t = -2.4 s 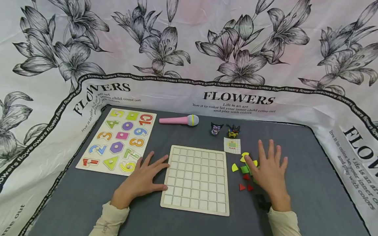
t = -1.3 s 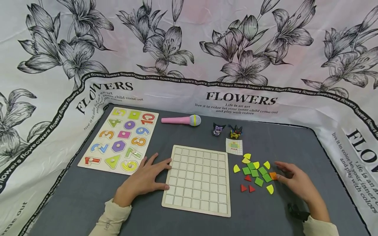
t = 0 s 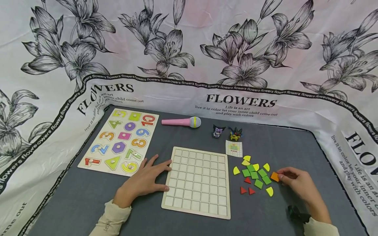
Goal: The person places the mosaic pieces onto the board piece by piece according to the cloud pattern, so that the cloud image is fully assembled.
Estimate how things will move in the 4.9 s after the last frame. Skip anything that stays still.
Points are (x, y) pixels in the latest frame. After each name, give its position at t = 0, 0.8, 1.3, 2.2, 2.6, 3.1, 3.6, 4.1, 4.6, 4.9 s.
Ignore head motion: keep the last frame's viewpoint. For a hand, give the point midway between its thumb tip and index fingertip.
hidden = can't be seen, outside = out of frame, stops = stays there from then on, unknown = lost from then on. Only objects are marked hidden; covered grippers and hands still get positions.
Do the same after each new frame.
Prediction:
orange square tile: (275, 177) (243, 161) (213, 157) (203, 162) (199, 161) stops
right hand: (279, 173) (247, 157) (217, 154) (207, 158) (204, 158) (202, 159) (211, 157) (240, 157) (257, 160) (267, 161)

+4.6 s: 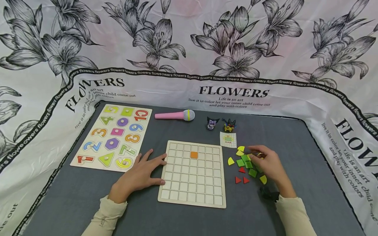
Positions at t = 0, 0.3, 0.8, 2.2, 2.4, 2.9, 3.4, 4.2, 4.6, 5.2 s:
yellow quarter-circle tile: (260, 157) (260, 157) (260, 155) (230, 149) (221, 149) (206, 153) (201, 156) stops
right hand: (251, 151) (260, 152) (262, 155) (233, 147) (225, 148) (209, 151) (204, 154) (202, 154) (213, 152) (238, 149)

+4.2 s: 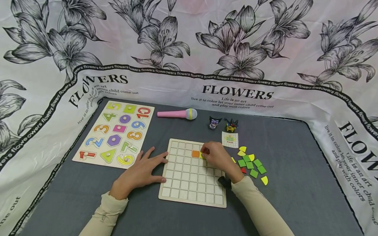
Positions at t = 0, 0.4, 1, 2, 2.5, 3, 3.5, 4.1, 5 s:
yellow quarter-circle tile: (243, 149) (243, 149) (243, 149) (242, 150) (227, 153) (214, 160) (209, 163) stops
right hand: (204, 154) (215, 151) (240, 149) (246, 150) (230, 153) (218, 159) (213, 162) (211, 162) (241, 152)

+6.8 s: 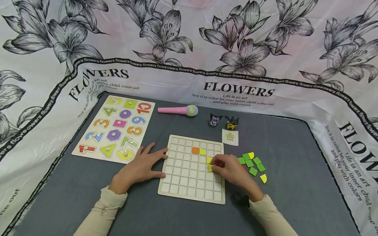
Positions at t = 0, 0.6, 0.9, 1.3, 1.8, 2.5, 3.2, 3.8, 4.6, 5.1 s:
yellow quarter-circle tile: (251, 155) (251, 155) (251, 155) (251, 155) (251, 154) (249, 151) (227, 146) (198, 146) (187, 150) (186, 152)
right hand: (214, 166) (214, 166) (214, 166) (225, 159) (255, 153) (253, 150) (231, 145) (201, 145) (190, 148) (189, 150)

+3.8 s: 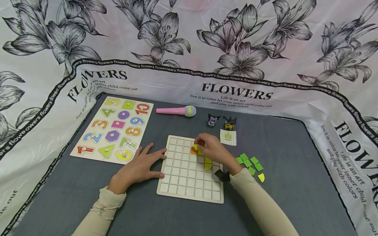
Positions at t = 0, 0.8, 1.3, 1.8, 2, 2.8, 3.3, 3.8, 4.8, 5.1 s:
yellow quarter-circle tile: (196, 147) (185, 151) stops
yellow quarter-circle tile: (230, 158) (230, 158) (230, 158) (230, 159) (229, 159) (229, 160) (222, 155) (203, 152) (177, 155) (176, 157)
right hand: (199, 145) (188, 149) (187, 150) (194, 146) (208, 145) (231, 160) (227, 154) (206, 150) (180, 154) (180, 155)

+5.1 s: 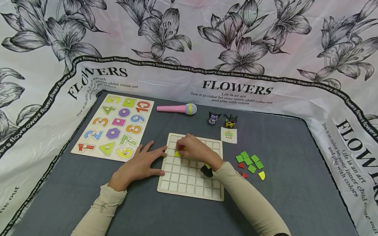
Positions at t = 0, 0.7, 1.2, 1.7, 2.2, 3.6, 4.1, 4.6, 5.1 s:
yellow quarter-circle tile: (262, 175) (262, 175) (262, 175) (262, 175) (262, 175) (259, 175) (223, 159) (192, 155) (178, 158)
right hand: (182, 152) (182, 152) (192, 146) (223, 149) (257, 167) (256, 175) (225, 158) (196, 154) (183, 156)

